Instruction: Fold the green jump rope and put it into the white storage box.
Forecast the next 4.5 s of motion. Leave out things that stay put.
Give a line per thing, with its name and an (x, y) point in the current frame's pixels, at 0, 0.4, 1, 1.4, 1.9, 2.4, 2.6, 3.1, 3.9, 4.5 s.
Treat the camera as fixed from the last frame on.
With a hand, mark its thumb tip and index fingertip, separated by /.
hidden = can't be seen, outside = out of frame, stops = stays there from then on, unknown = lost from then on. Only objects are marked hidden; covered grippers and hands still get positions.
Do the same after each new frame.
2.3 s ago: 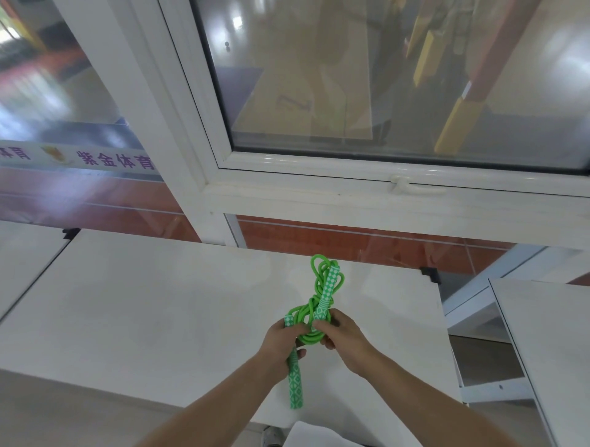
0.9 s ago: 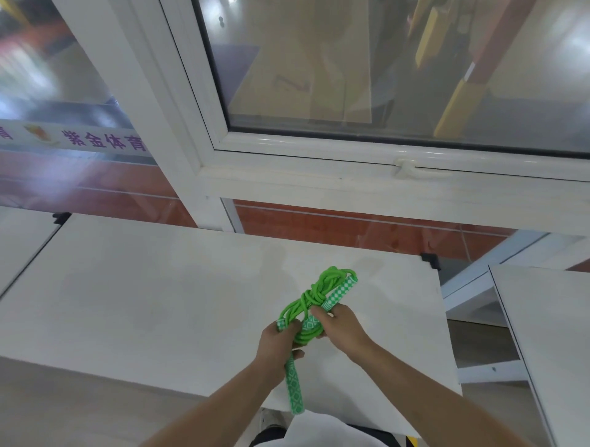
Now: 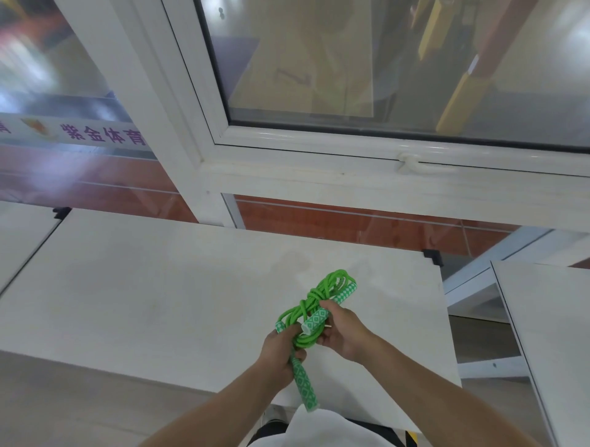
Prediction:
green jump rope: (311, 311) (320, 312) (327, 315) (319, 311) (318, 301) (315, 294) (307, 303) (254, 297) (223, 305) (106, 341)
left hand: (304, 331)/(305, 328) (328, 341)/(322, 336) (330, 344)/(323, 344) (311, 323)/(310, 335) (311, 318)/(313, 320) (311, 313)/(310, 317) (304, 322)/(310, 322) (255, 310)/(259, 310) (223, 308)/(226, 311) (119, 348)/(119, 339)
right hand: (319, 304)/(308, 313) (335, 300)/(318, 313) (348, 306)/(326, 322) (322, 313)/(312, 313) (314, 306)/(315, 302) (309, 308)/(313, 298) (320, 325)/(303, 311) (298, 335)/(300, 340) (216, 343)/(214, 360) (148, 368)/(159, 363)

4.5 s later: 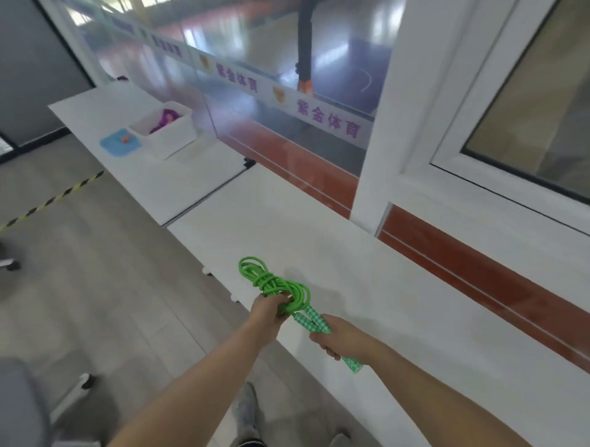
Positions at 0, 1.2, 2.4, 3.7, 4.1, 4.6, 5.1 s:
green jump rope: (284, 291) (114, 199) (140, 112) (145, 115) (155, 126) (155, 126) (161, 129)
left hand: (289, 302)/(288, 294) (77, 195)/(86, 199) (115, 110)/(116, 110) (140, 108)/(150, 107) (143, 112)/(153, 107) (143, 113)/(154, 111) (160, 131)/(175, 115)
right hand: (311, 335)/(316, 335) (167, 202)/(171, 203) (133, 110)/(147, 112) (154, 110)/(167, 109) (151, 125)/(171, 125) (154, 128)/(172, 120) (166, 140)/(181, 117)

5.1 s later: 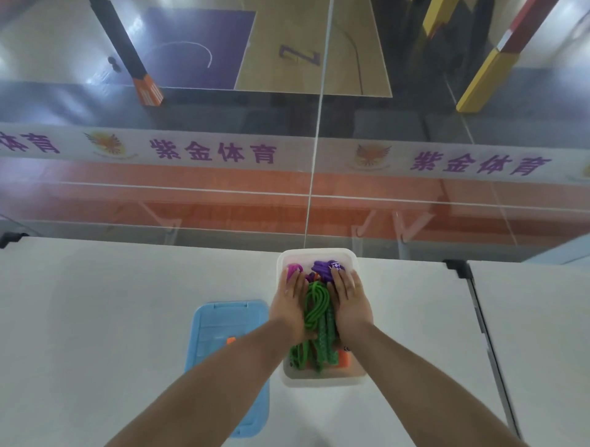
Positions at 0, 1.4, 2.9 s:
blue lid with orange handle: (227, 361) (227, 366) (323, 318)
left hand: (316, 329)/(308, 276) (185, 391)/(185, 365) (285, 313)/(276, 295)
right hand: (335, 333)/(331, 276) (225, 370)/(227, 378) (349, 323)/(358, 292)

